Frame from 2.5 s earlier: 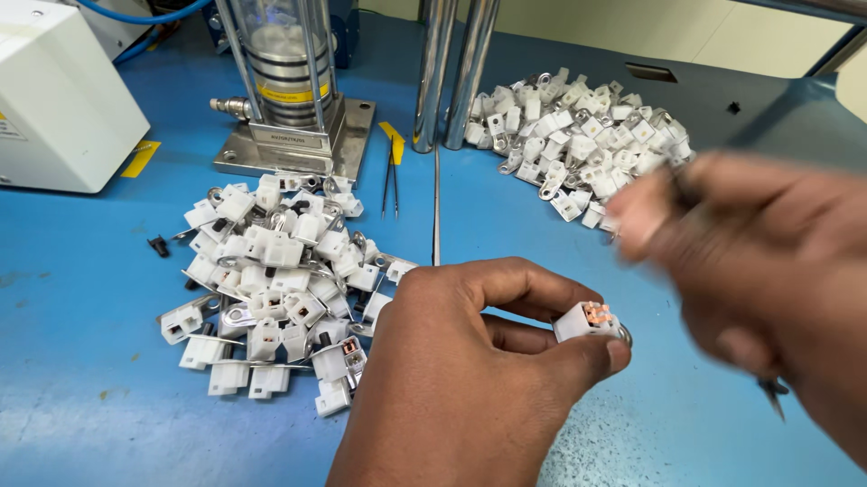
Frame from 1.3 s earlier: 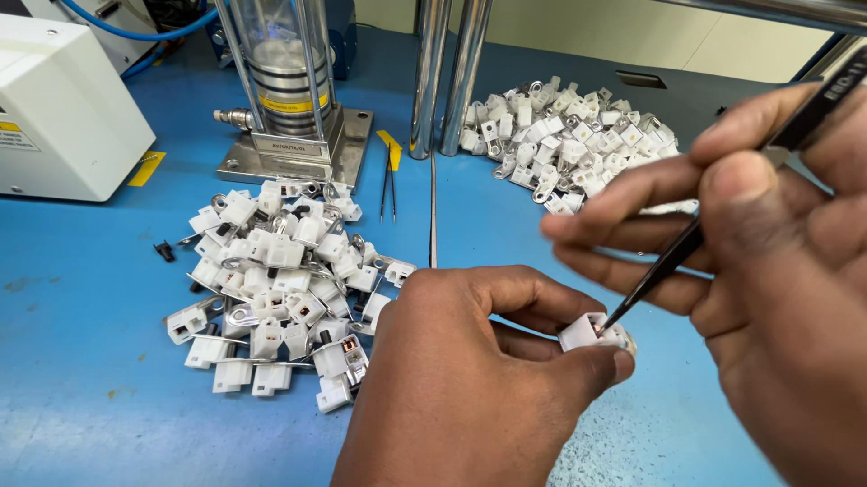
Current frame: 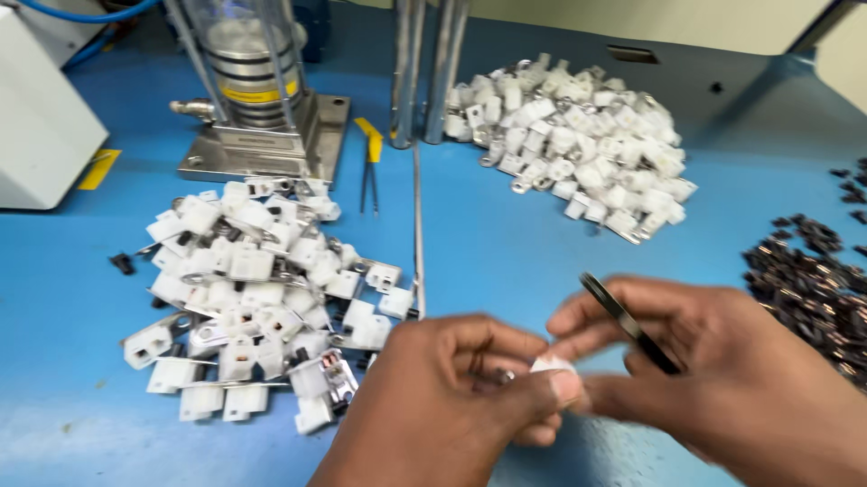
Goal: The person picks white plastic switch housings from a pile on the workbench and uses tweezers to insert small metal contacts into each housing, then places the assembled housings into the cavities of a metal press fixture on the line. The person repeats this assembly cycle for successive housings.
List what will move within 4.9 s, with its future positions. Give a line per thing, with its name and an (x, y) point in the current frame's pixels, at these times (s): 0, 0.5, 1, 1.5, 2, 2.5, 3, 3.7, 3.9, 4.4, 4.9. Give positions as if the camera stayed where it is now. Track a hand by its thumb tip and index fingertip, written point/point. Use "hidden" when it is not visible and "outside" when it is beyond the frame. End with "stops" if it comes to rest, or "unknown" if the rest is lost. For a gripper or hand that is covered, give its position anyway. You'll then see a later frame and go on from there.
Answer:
black tweezers: (650, 346) (763, 338) (747, 338) (797, 232) (768, 238) (761, 241) (693, 287) (638, 230) (686, 198) (714, 236) (682, 215)
white plastic switch housing: (549, 371) (583, 398) (609, 358) (604, 354) (611, 333) (572, 309) (577, 319) (480, 343) (491, 342) (509, 337) (272, 254)
small black and copper contact: hidden hidden (630, 326) (631, 343) (614, 324) (597, 305) (556, 316) (505, 329) (519, 328) hidden hidden
left hand: (566, 378)/(543, 370) (608, 424)/(587, 405) (645, 398)/(606, 365) (638, 388)/(603, 351) (641, 371)/(606, 339) (609, 334)/(594, 313) (614, 339)/(590, 309) (508, 370)/(486, 339) (521, 372)/(497, 337) (533, 371)/(514, 330) (287, 265)/(264, 250)
right hand: (589, 371)/(598, 336) (720, 355)/(733, 352) (674, 350)/(690, 325) (861, 173)/(799, 185) (804, 168)/(761, 156) (731, 196)/(716, 181) (640, 288)/(636, 290) (674, 199)/(627, 191) (726, 162)/(677, 155) (699, 234)/(675, 231) (635, 230)/(660, 223)

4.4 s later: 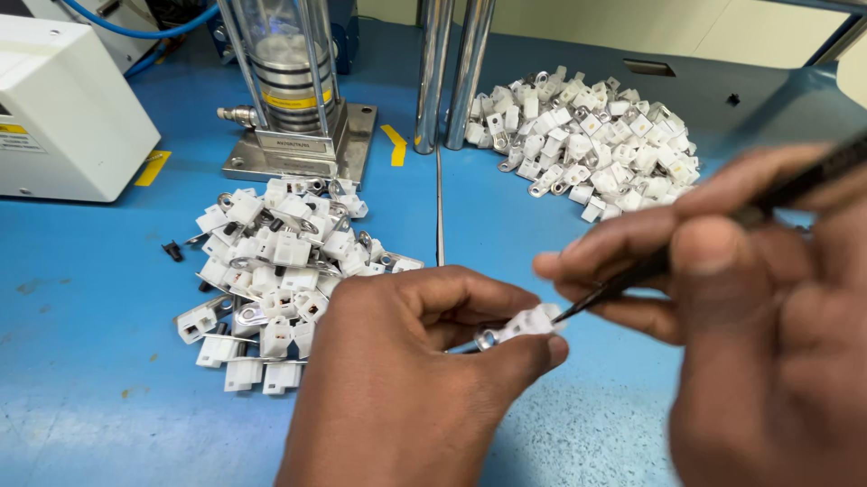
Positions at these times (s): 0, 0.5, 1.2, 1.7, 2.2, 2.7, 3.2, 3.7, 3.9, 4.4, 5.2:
black tweezers: (718, 227) (698, 223) (804, 347) (788, 370) (866, 353) (853, 345) outside (843, 229) (845, 267) (649, 214) (652, 390)
white plastic switch housing: (526, 326) (307, 249) (307, 286) stops
white plastic switch housing: hidden (673, 223) (559, 368) (621, 378) (630, 350) (654, 298) (664, 313) (673, 329) (663, 344) (338, 255) hidden
white plastic switch housing: hidden hidden hidden hidden hidden hidden hidden hidden hidden (614, 220) (544, 365)
small black and copper contact: hidden hidden (770, 379) (743, 351) (709, 315) (682, 262) (667, 303) (686, 322) hidden hidden hidden
left hand: (548, 360)/(530, 323) (318, 258)/(296, 245) (591, 388)/(569, 384) (657, 414)/(613, 398) (667, 374)/(628, 365) (687, 310)/(655, 311) (694, 336)/(656, 328) (709, 362)/(674, 342) (705, 365)/(670, 322) (352, 265)/(328, 251) (585, 379)/(553, 384)
right hand: (702, 224)/(682, 224) (651, 236)/(676, 230) (747, 372)/(743, 341) (724, 387)/(742, 390) (742, 321)/(727, 332) (719, 286)/(703, 288) (852, 215)/(796, 222) outside/(856, 153) outside/(793, 233) (612, 234)/(634, 251) (602, 394)/(609, 424)

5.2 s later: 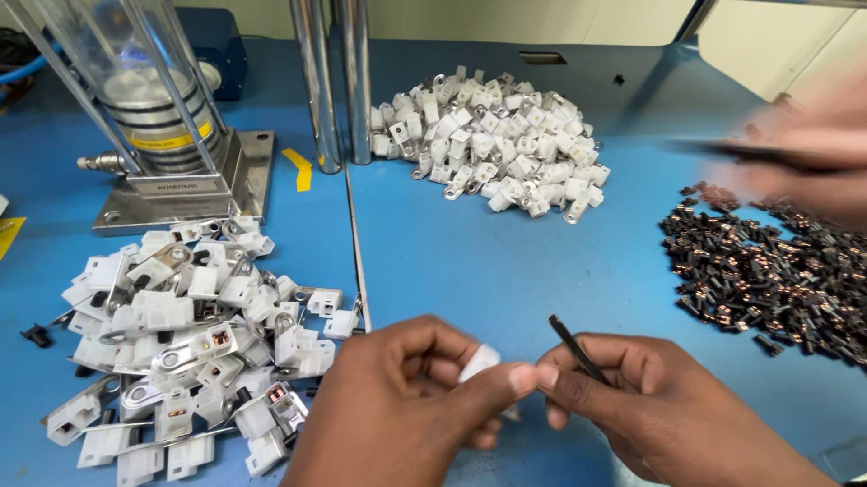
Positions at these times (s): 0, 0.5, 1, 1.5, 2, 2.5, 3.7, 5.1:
black tweezers: (589, 365) (641, 381) (704, 272) (669, 267) (334, 477) hidden (507, 316) outside
white plastic switch housing: (482, 368) (456, 426) (458, 411) (443, 452) outside outside outside outside
small black and copper contact: hidden hidden hidden (600, 287) (366, 393) outside hidden hidden
left hand: (521, 374)/(495, 384) (495, 424)/(471, 431) (499, 405)/(466, 426) (497, 474)/(462, 460) outside outside outside outside
right hand: (546, 379)/(558, 407) (611, 390)/(612, 396) (677, 296)/(698, 296) (621, 290)/(629, 299) (391, 396)/(409, 383) (365, 234)/(357, 215) (524, 333)/(524, 335) (310, 187)/(316, 170)

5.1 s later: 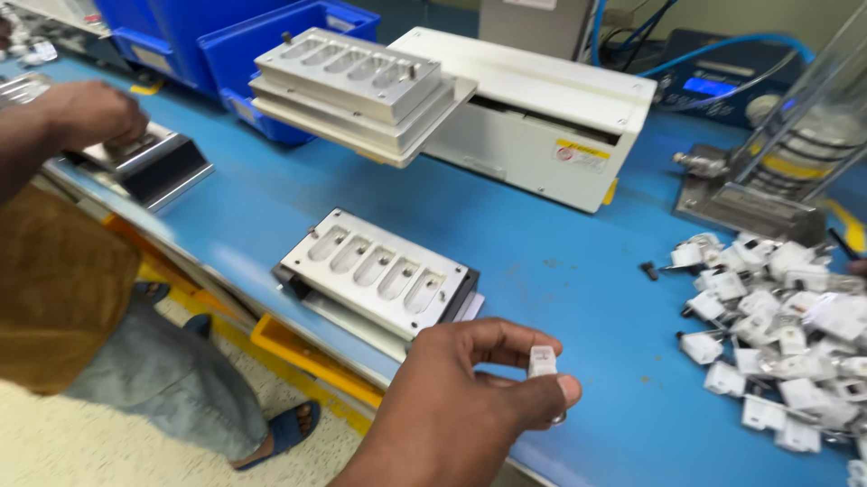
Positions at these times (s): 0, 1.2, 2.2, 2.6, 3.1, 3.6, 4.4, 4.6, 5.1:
white plastic switch housing: (543, 368) (468, 322) (533, 364) (564, 354) (447, 317) (337, 228) (332, 238) stops
white plastic switch housing: hidden hidden hidden (661, 276) (661, 278) (440, 256) (355, 249) stops
white plastic switch housing: hidden hidden hidden hidden hidden hidden hidden (730, 269) (596, 330)
small black and copper contact: hidden (489, 326) (531, 359) (559, 344) (459, 311) hidden hidden hidden hidden
left hand: (569, 386)/(552, 368) (499, 353)/(509, 329) (547, 389)/(533, 356) (584, 384)/(567, 350) (474, 349)/(474, 319) (364, 262)/(374, 239) (377, 284)/(395, 234) (424, 294)/(440, 244) (606, 283)/(606, 309)
right hand: (780, 232)/(789, 218) (796, 278)/(798, 280) outside (776, 273)/(774, 267) (675, 297)/(674, 275) (519, 286)/(545, 267) (482, 278)/(488, 246) (707, 291)/(701, 249) (646, 309)/(626, 236)

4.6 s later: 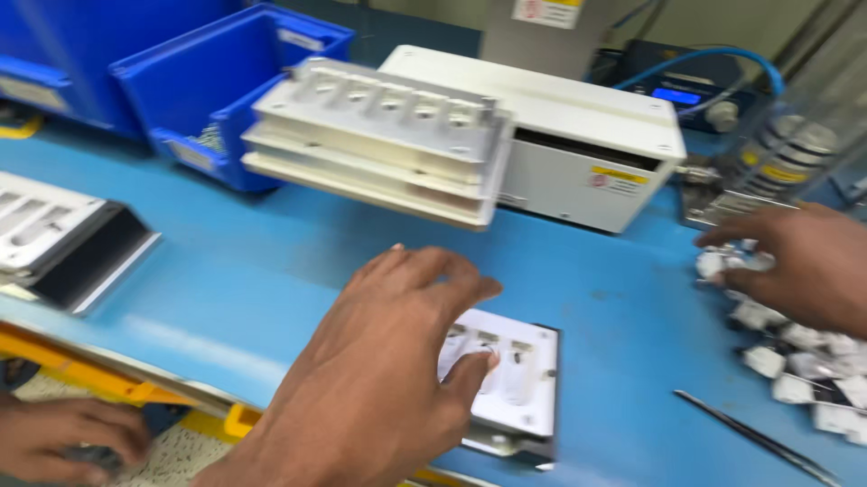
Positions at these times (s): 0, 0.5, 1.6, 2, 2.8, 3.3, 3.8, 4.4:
black tweezers: (752, 437) (752, 437) (752, 437) (752, 437) (752, 437) (752, 437) (686, 398) (667, 376)
white plastic switch housing: (718, 264) (708, 365) (461, 335) hidden hidden hidden hidden hidden
white plastic switch housing: hidden hidden (501, 323) (519, 325) hidden hidden (487, 352) (487, 352)
white plastic switch housing: hidden hidden hidden hidden (704, 257) (524, 315) (499, 345) (525, 362)
left hand: (498, 363)/(495, 298) (694, 321)/(667, 336) (488, 357)/(483, 316) (530, 353)/(533, 319) (492, 364)/(479, 329) (549, 352)/(526, 322) (547, 372)/(515, 337) (543, 387)/(523, 331)
right hand: (702, 287)/(686, 247) (697, 328)/(658, 255) (537, 335)/(548, 331) (581, 338)/(577, 330) (709, 254)/(699, 241) (699, 290)/(702, 275) (680, 396)/(679, 372) (715, 296)/(682, 296)

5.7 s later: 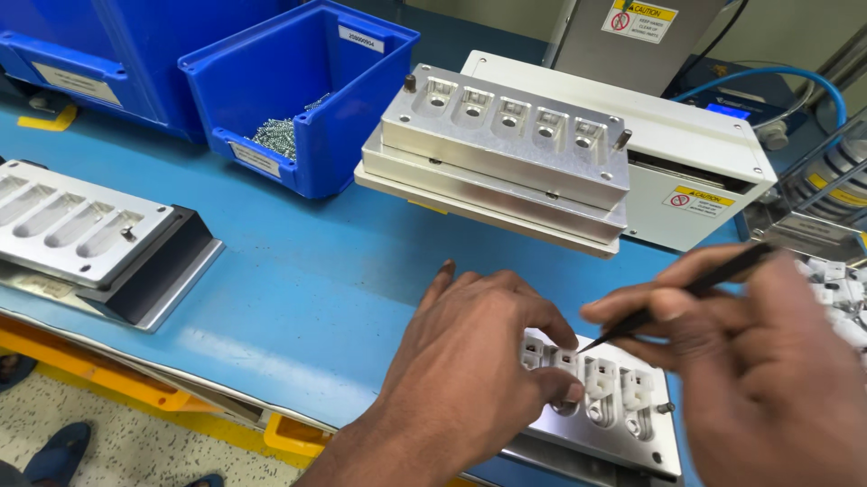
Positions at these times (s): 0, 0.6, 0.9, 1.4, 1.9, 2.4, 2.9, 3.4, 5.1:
black tweezers: (677, 298) (483, 307) hidden hidden (805, 143) (798, 339) (655, 172) (523, 17) hidden
white plastic switch housing: hidden hidden (493, 352) (493, 352) (493, 352) (493, 352) (493, 352) (502, 71) (378, 96)
white plastic switch housing: (532, 353) (532, 353) (532, 353) (532, 353) (532, 353) (532, 353) (532, 353) (548, 81) (415, 107)
white plastic switch housing: (566, 364) (566, 364) (566, 364) (566, 364) (566, 364) (566, 364) (566, 364) (595, 93) (449, 118)
white plastic switch housing: (600, 381) (600, 381) (600, 381) (600, 381) (600, 381) (600, 381) (600, 381) (627, 102) (484, 129)
white plastic switch housing: (637, 394) (637, 394) (637, 394) (637, 394) (637, 394) (637, 394) (637, 394) (670, 113) (519, 140)
five-cavity metal fixture plate: (569, 386) (569, 386) (569, 386) (569, 386) (569, 386) (569, 386) (633, 393) (619, 120) (449, 129)
five-cavity metal fixture plate: (507, 120) (507, 120) (507, 120) (522, 124) (512, 96) (255, 296) (258, 289) (222, 278) (222, 278)
left hand: (579, 405)/(567, 354) (547, 393)/(535, 339) (521, 378)/(512, 322) (445, 143)/(389, 129) (456, 81)/(375, 85) (169, 287)/(192, 288) (235, 293)/(220, 313) (349, 134)/(341, 117) (389, 478)/(344, 412)
right hand: (674, 298)/(676, 285) (623, 305)/(627, 293) (608, 288)/(617, 270) (660, 206)/(669, 167) (554, 172)/(592, 109) (585, 382)/(588, 309) (640, 441)/(642, 336) (626, 218)/(638, 123) (629, 154)/(642, 120)

